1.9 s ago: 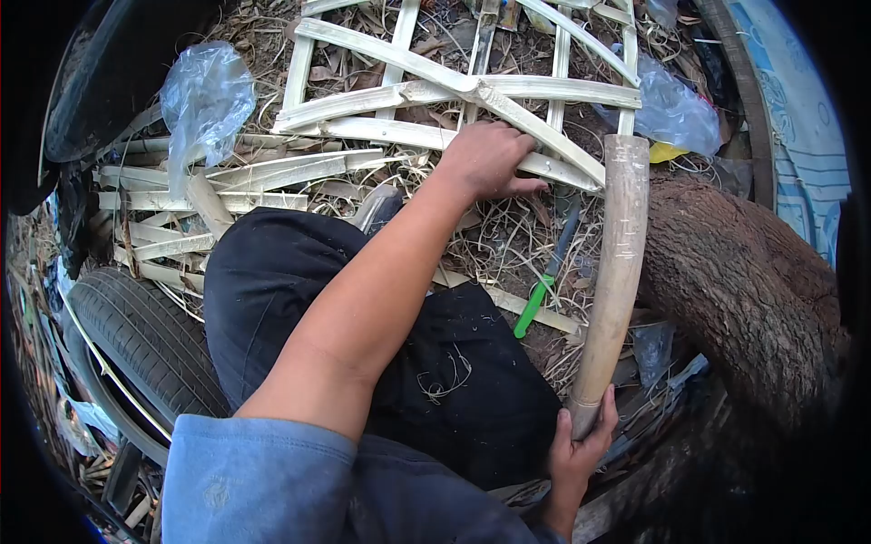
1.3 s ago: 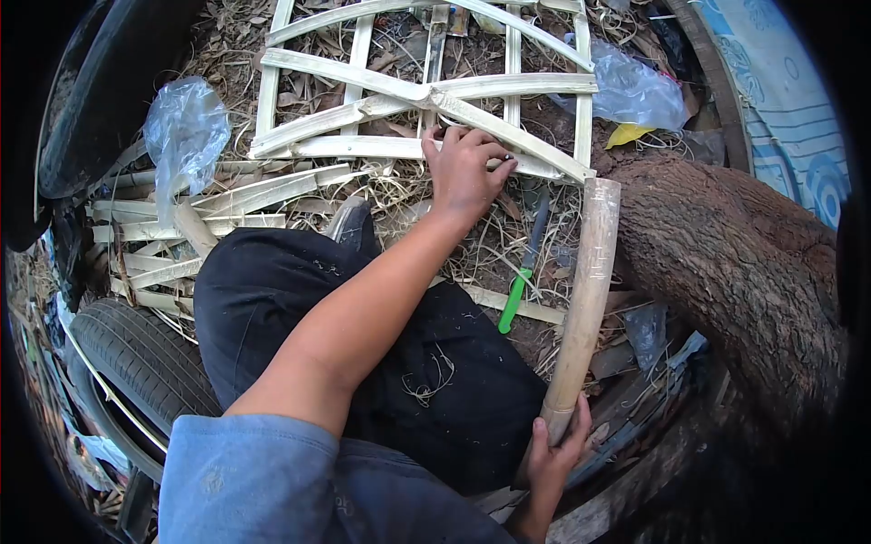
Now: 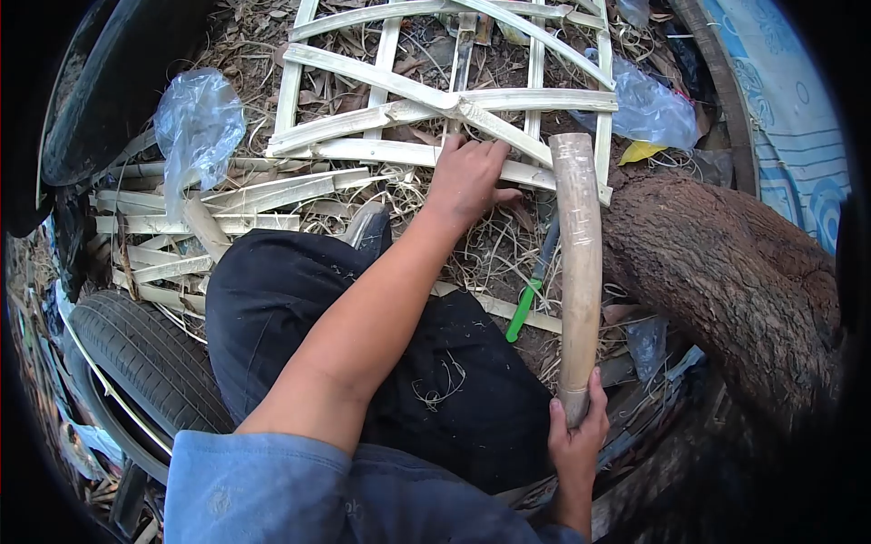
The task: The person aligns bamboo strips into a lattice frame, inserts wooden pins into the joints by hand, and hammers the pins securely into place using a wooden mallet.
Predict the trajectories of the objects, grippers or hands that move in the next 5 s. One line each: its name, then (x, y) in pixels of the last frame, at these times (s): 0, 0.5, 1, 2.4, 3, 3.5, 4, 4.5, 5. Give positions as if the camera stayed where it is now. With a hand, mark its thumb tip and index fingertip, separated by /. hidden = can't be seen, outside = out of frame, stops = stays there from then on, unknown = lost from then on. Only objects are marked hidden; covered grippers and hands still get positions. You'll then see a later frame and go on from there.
thick bamboo pole mallet: (581, 283) (558, 286) (586, 280) (570, 289) (665, 280) (588, 289) (541, 291) (624, 327) (584, 390)
bamboo lattice frame: (457, 71) (451, 81) (451, 85) (453, 81) (453, 87) (455, 85) (462, 86) (468, 86) (508, 73)
left hand: (511, 191)/(501, 158) (512, 191)/(492, 162) (516, 190)/(492, 164) (515, 189)/(488, 165) (516, 193)/(492, 164) (516, 183)/(491, 155) (516, 187)/(495, 164) (524, 198)/(499, 162) (549, 186)/(533, 175)
right hand: (557, 402)/(596, 367) (544, 408)/(581, 368) (540, 405)/(579, 375) (527, 406)/(564, 373) (555, 423)/(605, 395) (531, 397)/(565, 373) (525, 396)/(555, 361) (563, 433)/(601, 402) (521, 473)/(562, 453)

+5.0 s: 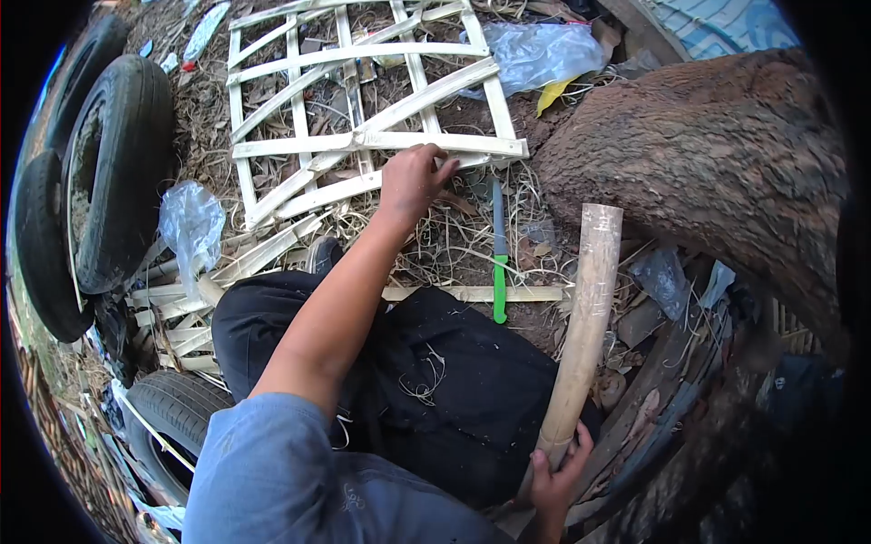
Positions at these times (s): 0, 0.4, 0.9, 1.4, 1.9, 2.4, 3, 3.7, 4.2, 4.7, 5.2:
thick bamboo pole mallet: (582, 347) (573, 345) (565, 349) (591, 379) (606, 371) (611, 348) stops
bamboo lattice frame: (357, 98) (358, 93) (347, 92) (320, 139) (342, 93) (356, 84) (369, 78) (361, 100) (348, 94) stops
left hand: (456, 165)/(440, 163) (448, 164)/(436, 162) (450, 177)/(437, 163) (279, 279)/(247, 238) (251, 251)/(246, 229) (265, 235)/(265, 192) (251, 234)/(246, 203) (260, 234)/(247, 188) (273, 394)/(274, 387) (325, 409)/(324, 401) (320, 401)/(319, 394)
right hand: (537, 452)/(578, 421) (538, 446)/(571, 412) (536, 442)/(570, 412) (547, 492)/(593, 453) (583, 442)/(606, 425) (560, 363)/(587, 327) (427, 186)/(462, 168) (453, 197)/(487, 181) (478, 241)/(508, 218) (481, 266)/(516, 231) (489, 290)/(530, 246)

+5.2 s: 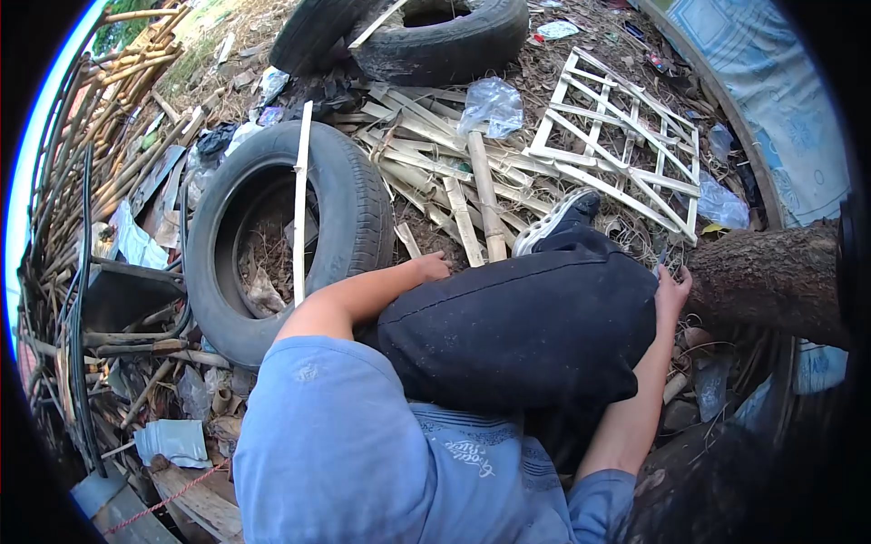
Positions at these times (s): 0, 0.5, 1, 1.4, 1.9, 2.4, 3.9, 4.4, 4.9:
left hand: (441, 286)/(443, 282) (445, 285)/(453, 281) (441, 290)/(450, 285) (422, 308)/(429, 303) (415, 285)/(421, 281) (418, 299)/(424, 294) (422, 268)/(420, 265) (406, 85)/(403, 65) (650, 153)/(677, 133)
right hand: (662, 265)/(683, 267) (662, 267)/(684, 268) (659, 268)/(682, 270) (662, 268)/(683, 270) (664, 271)/(686, 270) (664, 274)/(688, 272) (755, 193)/(767, 174) (773, 208)/(781, 180) (576, 431)/(588, 423)

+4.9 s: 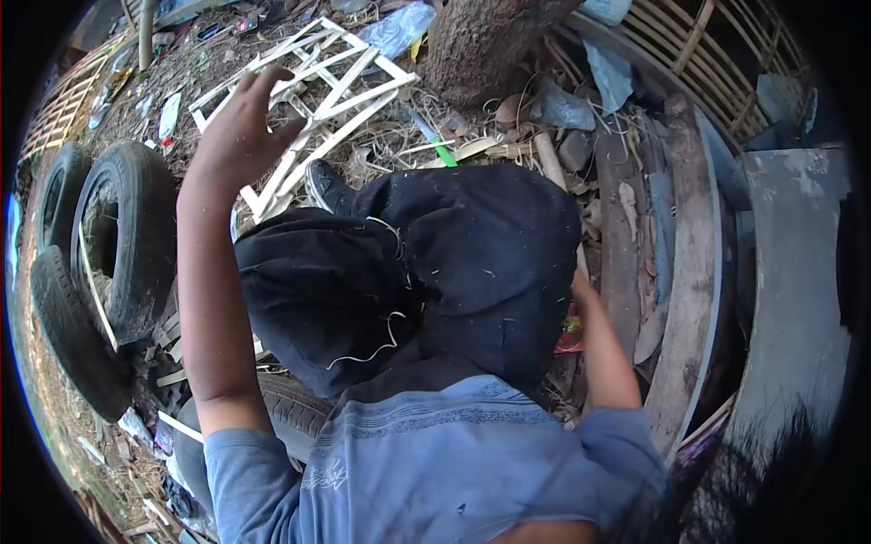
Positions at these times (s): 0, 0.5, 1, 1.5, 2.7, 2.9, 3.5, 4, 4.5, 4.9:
loose flat bamboo strip: (183, 362) (192, 363) (201, 364) stops
left hand: (292, 123)/(286, 79) (216, 234)/(201, 171) (335, 194)/(330, 143) (378, 134)/(373, 107) (352, 273)/(312, 227) (302, 258)/(247, 235) (429, 124)/(417, 105) (501, 207)/(487, 176) (517, 183)/(504, 162) (408, 210)/(405, 194)
right hand: (545, 266)/(542, 252) (529, 301)/(526, 287) (543, 301)/(541, 285) (536, 155)/(540, 134) (544, 186)/(551, 164) (532, 182)/(538, 161) (451, 280)/(445, 227) (453, 305)/(409, 302) (472, 324)/(403, 310) (452, 283)/(413, 292)

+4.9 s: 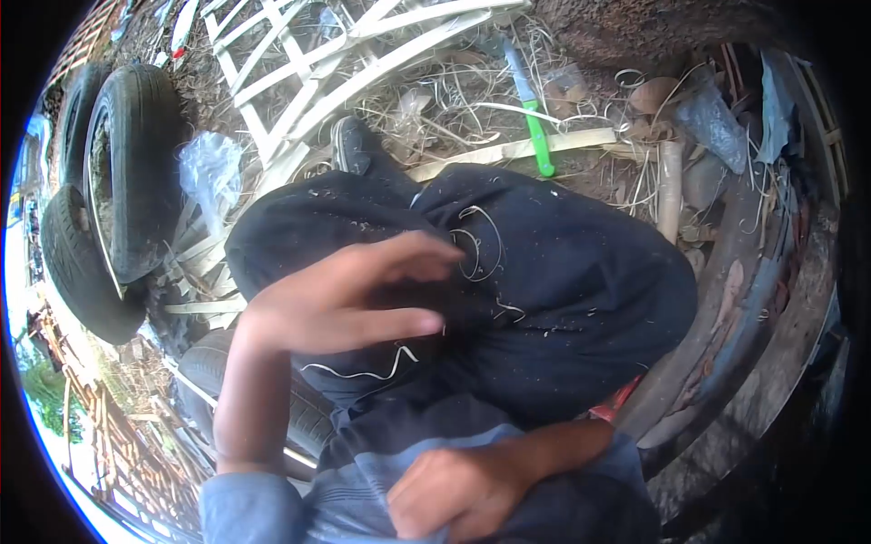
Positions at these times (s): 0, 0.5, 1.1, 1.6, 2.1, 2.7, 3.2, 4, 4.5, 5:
bamboo lattice frame: (333, 41) (333, 41) (333, 41) (333, 41) (333, 41) outside outside outside outside outside
left hand: (436, 328)/(449, 258) (270, 284)/(293, 245) (273, 283)/(295, 251) (275, 281)/(300, 254) (368, 99)/(339, 64) (400, 63)/(397, 53) (419, 42)/(408, 34) (408, 10)/(386, 5) outside/(366, 9) (423, 30)/(396, 40)
right hand: outside/(385, 525) outside outside outside (376, 227)/(357, 178) (446, 62)/(457, 55) (462, 27)/(458, 24) (449, 5)/(449, 1) outside (456, 24)/(455, 20)

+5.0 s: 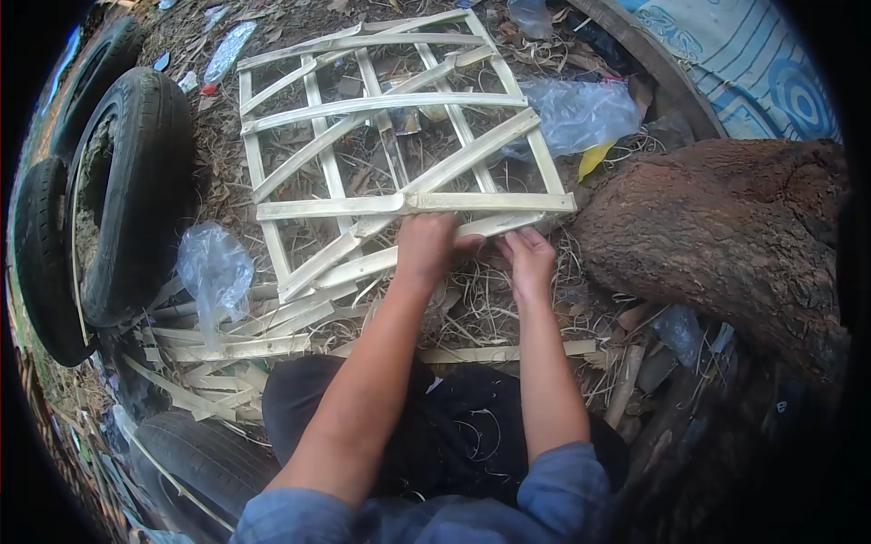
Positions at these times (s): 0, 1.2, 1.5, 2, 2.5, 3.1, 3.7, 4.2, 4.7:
small thin pin: (506, 220) (511, 223) (512, 238) (506, 237) (504, 221) stops
left hand: (485, 240)/(452, 233) (466, 249)/(455, 233) (491, 244)/(465, 226) (492, 246)/(464, 228) (495, 243)/(463, 231) (487, 246)/(466, 228) (478, 241)/(476, 231) (483, 245)/(471, 223) (498, 232)/(493, 221)

